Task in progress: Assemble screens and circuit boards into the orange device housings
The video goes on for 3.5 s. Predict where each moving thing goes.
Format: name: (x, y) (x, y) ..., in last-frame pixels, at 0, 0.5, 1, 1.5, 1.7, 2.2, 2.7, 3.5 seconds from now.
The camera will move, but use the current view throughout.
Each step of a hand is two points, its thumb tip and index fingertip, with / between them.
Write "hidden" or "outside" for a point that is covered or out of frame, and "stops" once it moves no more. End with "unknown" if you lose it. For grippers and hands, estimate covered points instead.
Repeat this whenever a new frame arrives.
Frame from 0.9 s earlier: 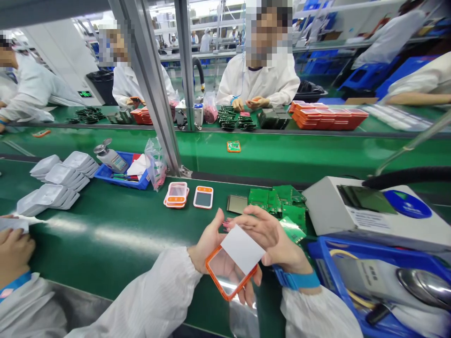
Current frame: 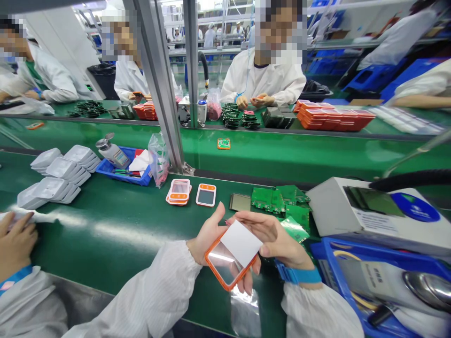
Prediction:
orange device housing: (230, 259) (231, 260) (230, 262) (228, 263) (230, 262) (227, 237) (223, 229) (225, 215)
white-backed LCD screen: (242, 243) (241, 246) (241, 250) (235, 254) (235, 254) (227, 232) (223, 234) (225, 219)
left hand: (221, 204)/(266, 242) (222, 205)/(264, 238) (224, 206)/(257, 238) (224, 205)/(261, 239) (225, 205)/(261, 241) (215, 196)/(235, 211) (213, 195)/(227, 207) (225, 204)/(236, 204)
right hand: (265, 253)/(236, 215) (263, 258)/(236, 215) (261, 265)/(236, 220) (256, 269)/(226, 232) (255, 271)/(225, 230) (238, 225)/(237, 206) (220, 241)/(213, 221) (242, 221)/(239, 212)

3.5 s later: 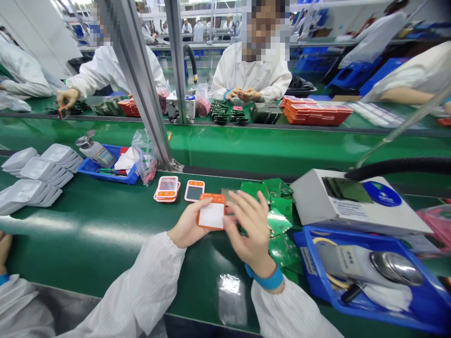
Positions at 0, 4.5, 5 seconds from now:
orange device housing: (211, 211) (197, 216) (195, 216)
white-backed LCD screen: (211, 215) (197, 219) (196, 218)
left hand: (212, 200)/(222, 200) (209, 225)/(202, 207) (207, 223)/(201, 204)

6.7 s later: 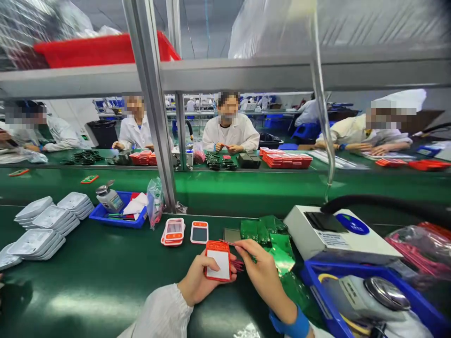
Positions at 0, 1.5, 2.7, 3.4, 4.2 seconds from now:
pink connector strip: (232, 244) (232, 251) (228, 257) (225, 257) hidden
left hand: (218, 271)/(226, 252) (221, 271)/(227, 253) (224, 278)/(227, 256) (227, 268)/(229, 255) (224, 251)/(224, 251)
right hand: (238, 246)/(231, 248) (243, 252)/(231, 255) (239, 257)/(231, 262) (240, 261)/(227, 262) (237, 258)/(230, 258)

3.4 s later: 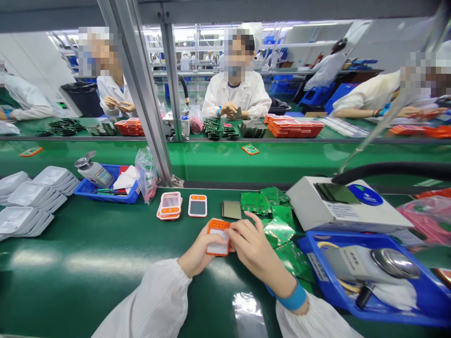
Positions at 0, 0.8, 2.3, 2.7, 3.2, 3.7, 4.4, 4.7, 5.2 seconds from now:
left hand: (226, 242)/(227, 229) (223, 226)/(222, 224) (225, 232)/(221, 232) (225, 229)/(222, 230) (218, 219)/(226, 228) (221, 223)/(230, 228) (223, 224)/(232, 229) (221, 221)/(231, 228) (220, 226)/(224, 223)
right hand: (240, 234)/(226, 235) (236, 233)/(229, 232) (230, 234)/(225, 240) (230, 234)/(225, 239) (231, 234)/(226, 238) (229, 237)/(222, 239) (229, 236)/(222, 238) (227, 237)/(219, 237) (234, 235)/(229, 237)

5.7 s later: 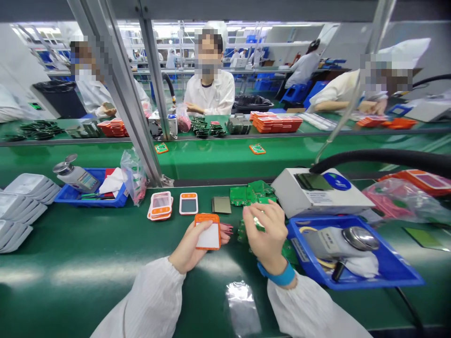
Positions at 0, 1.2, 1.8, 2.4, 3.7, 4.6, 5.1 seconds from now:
orange device housing: (207, 232) (210, 236) (211, 237) (209, 233) (210, 233) (214, 239) (215, 240)
white-backed LCD screen: (207, 236) (209, 240) (209, 245) (203, 240) hidden hidden hidden
green circuit board: hidden (248, 192) (220, 228) (215, 227) (211, 233) (214, 239) (215, 240)
left hand: (214, 220)/(222, 225) (210, 226)/(224, 231) (213, 224)/(223, 223) (205, 217)/(217, 216) (207, 221)/(214, 216) (211, 220)/(220, 222) (210, 221)/(220, 223)
right hand: (246, 210)/(243, 212) (256, 194)/(250, 192) (229, 212)/(222, 211) (214, 241)/(217, 209) (210, 244)/(207, 227) (216, 232)/(210, 235) (216, 232)/(212, 236)

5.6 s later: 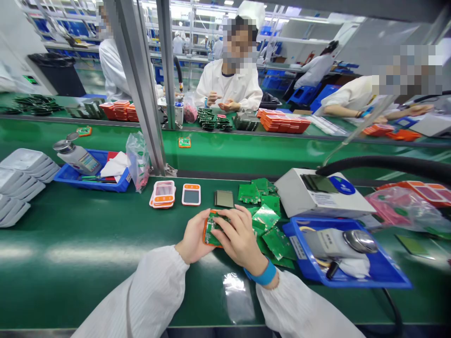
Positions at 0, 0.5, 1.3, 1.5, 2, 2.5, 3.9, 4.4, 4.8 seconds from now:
orange device housing: (216, 229) (215, 226) (214, 226) (214, 226) (213, 225) (214, 225) (211, 227) (229, 220) (226, 223)
left hand: (212, 210)/(222, 213) (209, 209)/(221, 210) (208, 210)/(219, 210) (209, 210)/(219, 210) (206, 208)/(217, 208) (212, 208)/(220, 210) (211, 213)/(216, 209) (223, 233)/(223, 210) (233, 249)/(235, 216)
right hand: (216, 228)/(213, 222) (214, 227)/(212, 220) (213, 227)/(210, 220) (212, 229)/(210, 220) (209, 237)/(209, 226) (212, 234)/(213, 226) (211, 240)/(210, 227) (241, 212)/(222, 212) (242, 216)/(219, 218)

